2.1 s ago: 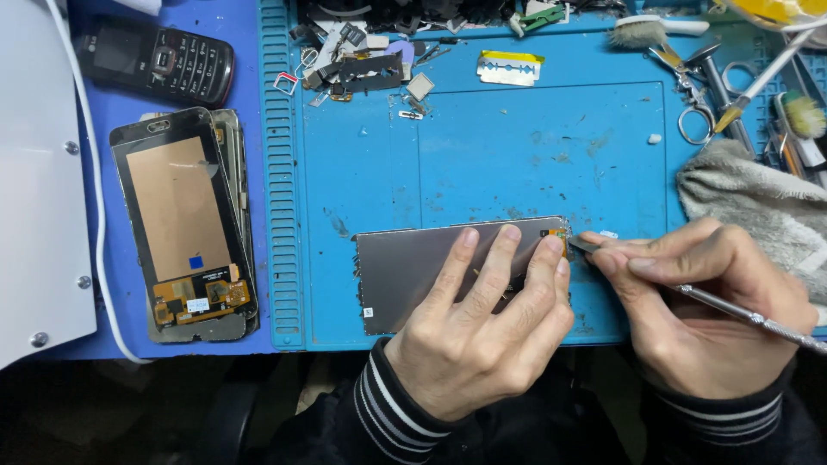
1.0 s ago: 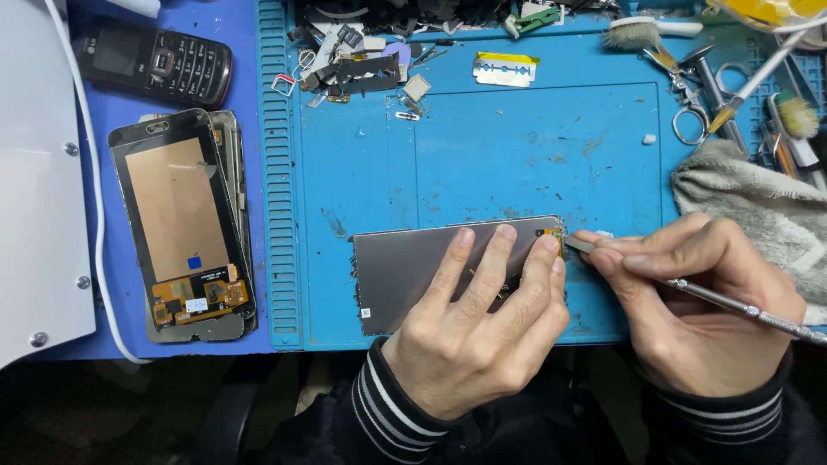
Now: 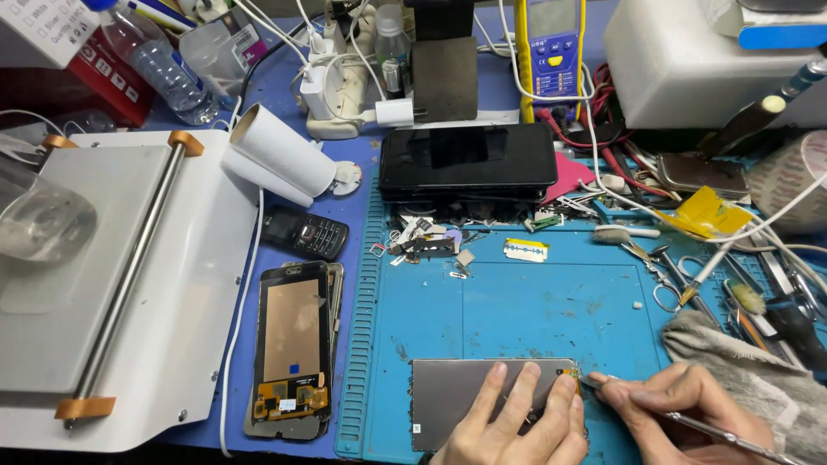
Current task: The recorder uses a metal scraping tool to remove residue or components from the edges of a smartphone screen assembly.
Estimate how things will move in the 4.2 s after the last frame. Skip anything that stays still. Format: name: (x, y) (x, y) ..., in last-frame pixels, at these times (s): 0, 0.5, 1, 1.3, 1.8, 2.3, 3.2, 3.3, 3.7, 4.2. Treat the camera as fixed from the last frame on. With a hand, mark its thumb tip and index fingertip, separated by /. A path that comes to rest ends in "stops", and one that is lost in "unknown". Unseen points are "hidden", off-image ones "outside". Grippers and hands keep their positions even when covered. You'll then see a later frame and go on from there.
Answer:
metal scraping knife: (695, 424) (693, 428) (688, 417) (686, 421) (679, 422) (674, 419) (675, 413) (674, 413) (680, 409) (685, 413)
gray-backed smartphone screen panel: (481, 404) (480, 406) (474, 392) (468, 393) (472, 397) (473, 396) (474, 399) (472, 399) (474, 396) (469, 391)
left hand: (564, 408)/(571, 406) (562, 408)/(569, 407) (554, 423)/(560, 402) (552, 422)/(554, 405) (551, 408)/(551, 397) (549, 402)/(550, 393) (556, 411)/(548, 407) (554, 408)/(548, 403) (554, 404)/(550, 398) (557, 403)/(548, 404)
right hand: (614, 392)/(647, 417) (611, 397)/(647, 423) (607, 406)/(649, 434) (608, 409)/(649, 433) (604, 398)/(648, 421) (594, 390)/(637, 410) (596, 384)/(633, 381) (598, 382)/(633, 377) (605, 385)/(645, 379) (633, 399)/(663, 377)

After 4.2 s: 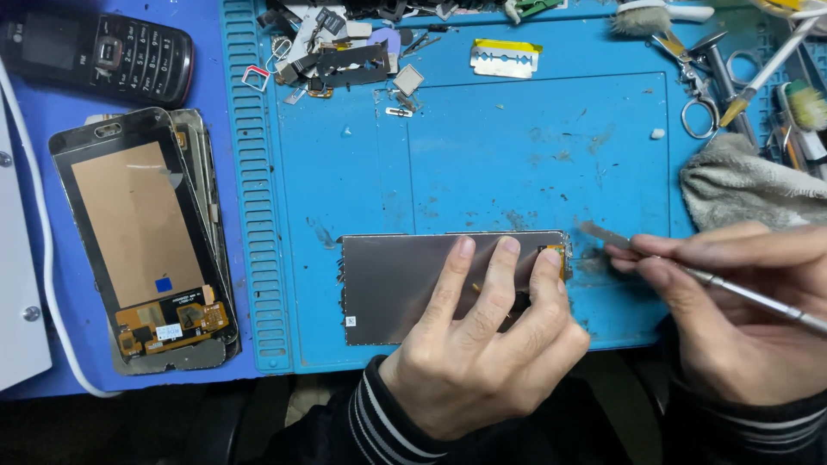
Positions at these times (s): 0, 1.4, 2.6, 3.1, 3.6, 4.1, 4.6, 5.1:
metal scraping knife: (730, 288) (740, 239) (691, 219) (728, 199) (719, 209) (703, 218) (745, 222) (708, 215)
gray-backed smartphone screen panel: (439, 288) (442, 290) (443, 291) (452, 299) (451, 304) (453, 304) (449, 307) (447, 291)
left hand: (565, 295)/(553, 300) (552, 268)/(548, 287) (559, 298)/(547, 301) (569, 275)/(568, 297) (573, 301)/(565, 321) (574, 303)/(569, 318) (582, 301)/(567, 324) (553, 289)/(545, 300)
right hand: (654, 269)/(710, 242) (641, 248)/(693, 217) (594, 241)/(637, 220) (601, 245)/(636, 232) (589, 247)/(624, 238) (575, 250)/(605, 243) (611, 256)/(643, 246) (597, 241)/(636, 233)

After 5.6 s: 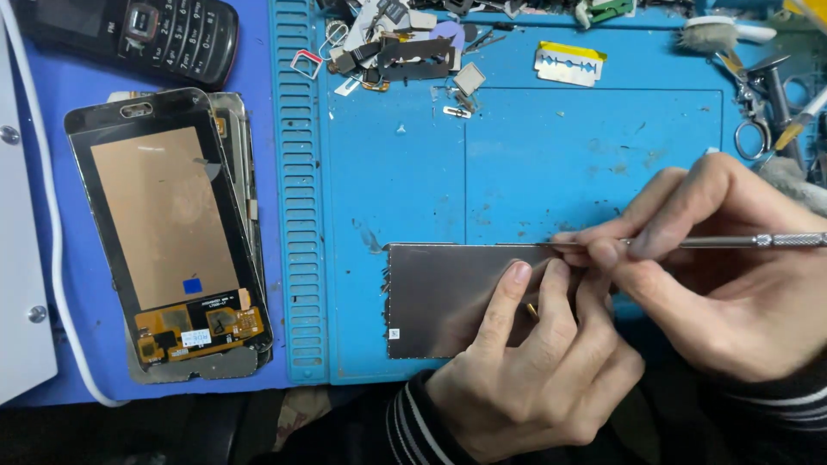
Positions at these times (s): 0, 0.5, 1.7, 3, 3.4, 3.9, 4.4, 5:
metal scraping knife: (730, 242) (745, 233) (767, 231) (726, 217) (754, 216) (742, 213) (739, 203) (731, 208)
right hand: (622, 260)/(675, 249) (627, 251)/(677, 235) (644, 242)/(657, 237) (618, 247)/(674, 214) (638, 239)/(690, 198) (630, 232)/(679, 195) (630, 233)/(678, 197) (623, 235)/(673, 202)

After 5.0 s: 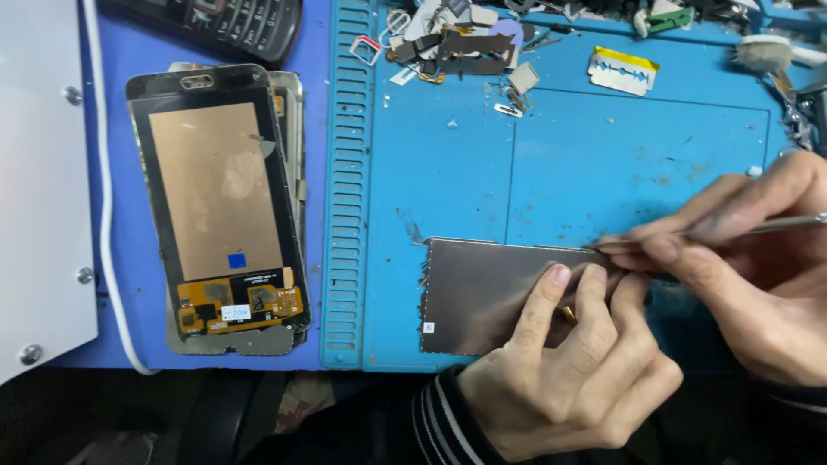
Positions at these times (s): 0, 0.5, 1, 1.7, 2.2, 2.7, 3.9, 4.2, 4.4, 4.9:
metal scraping knife: (778, 225) (802, 231) (790, 224) (714, 212) (729, 210) (732, 218) outside outside outside (812, 275)
gray-backed smartphone screen panel: (521, 302) (521, 302) (520, 302) (520, 300) (520, 297) (517, 300) (531, 326) (541, 321) (566, 348) (590, 338)
left hand: (651, 323)/(637, 318) (646, 318)/(633, 314) (646, 319)/(631, 317) (646, 330)/(656, 305) (648, 326)/(645, 315) (649, 334)/(649, 317) (647, 347)/(684, 348) (648, 346)/(686, 347) (633, 371)/(687, 367) (567, 363)/(592, 342)
right hand: (660, 244)/(717, 215) (691, 245)/(690, 237) (673, 243)/(704, 224) (609, 243)/(659, 220) (623, 238)/(683, 212) (621, 243)/(682, 226) (732, 284)/(782, 290) (722, 292)/(762, 284) (729, 320)/(760, 314) (707, 290)/(734, 268)

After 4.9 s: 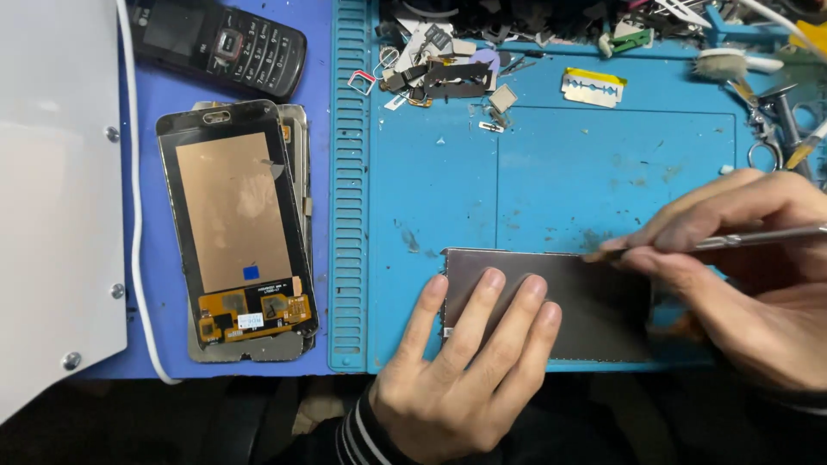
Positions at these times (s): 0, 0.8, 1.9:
metal scraping knife: (749, 239) (739, 241) (697, 229)
gray-backed smartphone screen panel: (549, 305) (606, 304) (606, 301)
left hand: (531, 331)/(550, 307) (582, 326)/(591, 323) (582, 324)/(579, 329)
right hand: (662, 262)/(682, 239) (653, 251)/(687, 229) (602, 254)/(633, 233)

